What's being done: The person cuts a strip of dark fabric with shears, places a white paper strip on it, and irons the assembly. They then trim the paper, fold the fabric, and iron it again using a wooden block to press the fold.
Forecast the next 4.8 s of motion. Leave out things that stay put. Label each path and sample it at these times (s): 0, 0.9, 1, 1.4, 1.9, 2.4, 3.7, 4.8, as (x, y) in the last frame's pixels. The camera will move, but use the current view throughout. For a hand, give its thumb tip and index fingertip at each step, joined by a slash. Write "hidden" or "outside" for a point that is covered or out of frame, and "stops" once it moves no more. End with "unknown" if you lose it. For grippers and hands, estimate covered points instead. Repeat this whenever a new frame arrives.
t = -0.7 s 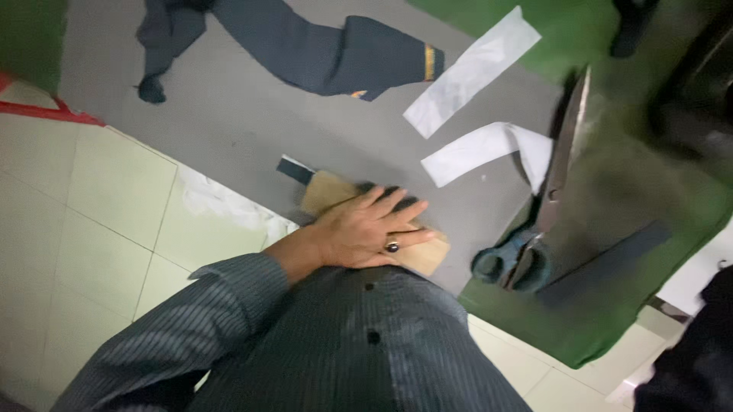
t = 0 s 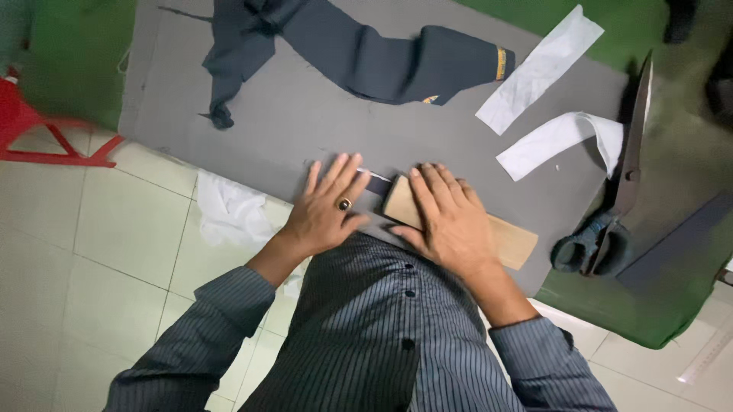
wooden block: (460, 223) (397, 194) (385, 190) (402, 197) (439, 213) (380, 187) (446, 121) (446, 121)
folded dark fabric strip with white lining: (379, 184) (467, 226) (467, 226) (467, 226) (467, 226) (467, 226) (422, 177) (395, 195)
left hand: (367, 217)/(369, 175) (305, 198)/(298, 161) (303, 196)/(294, 160) (339, 205)/(330, 163) (361, 221)/(360, 175) (304, 188)/(295, 152) (358, 203)/(354, 202) (379, 219)/(377, 173)
right hand: (391, 231)/(409, 170) (334, 198)/(343, 143) (326, 198)/(330, 139) (341, 204)/(345, 145) (374, 215)/(387, 159) (322, 197)/(323, 137) (492, 169)/(504, 170) (471, 216)/(481, 218)

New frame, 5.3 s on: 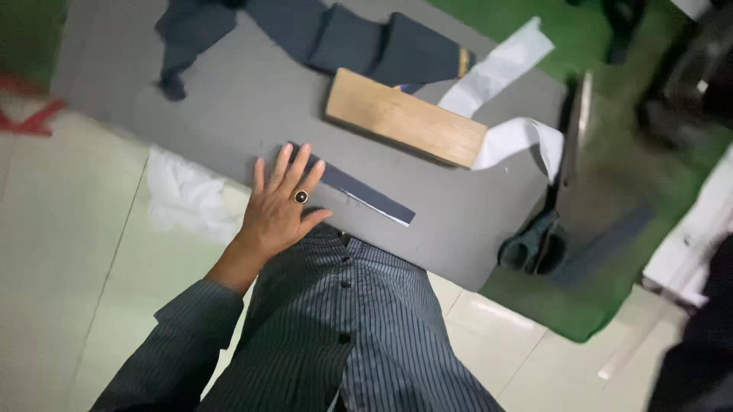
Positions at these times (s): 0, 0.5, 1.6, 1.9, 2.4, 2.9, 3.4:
wooden block: (405, 118) (405, 118) (413, 129) (411, 127) (295, 169) (378, 211) (395, 216)
black steam iron: (693, 86) (640, 170) (368, 199) (419, 247) (464, 280) (590, 316) outside
left hand: (332, 213)/(324, 163) (310, 208)/(299, 159) (367, 136)/(368, 104) (421, 167)/(468, 121) (314, 212)/(346, 177) (399, 251)/(437, 219) (423, 256)/(456, 219)

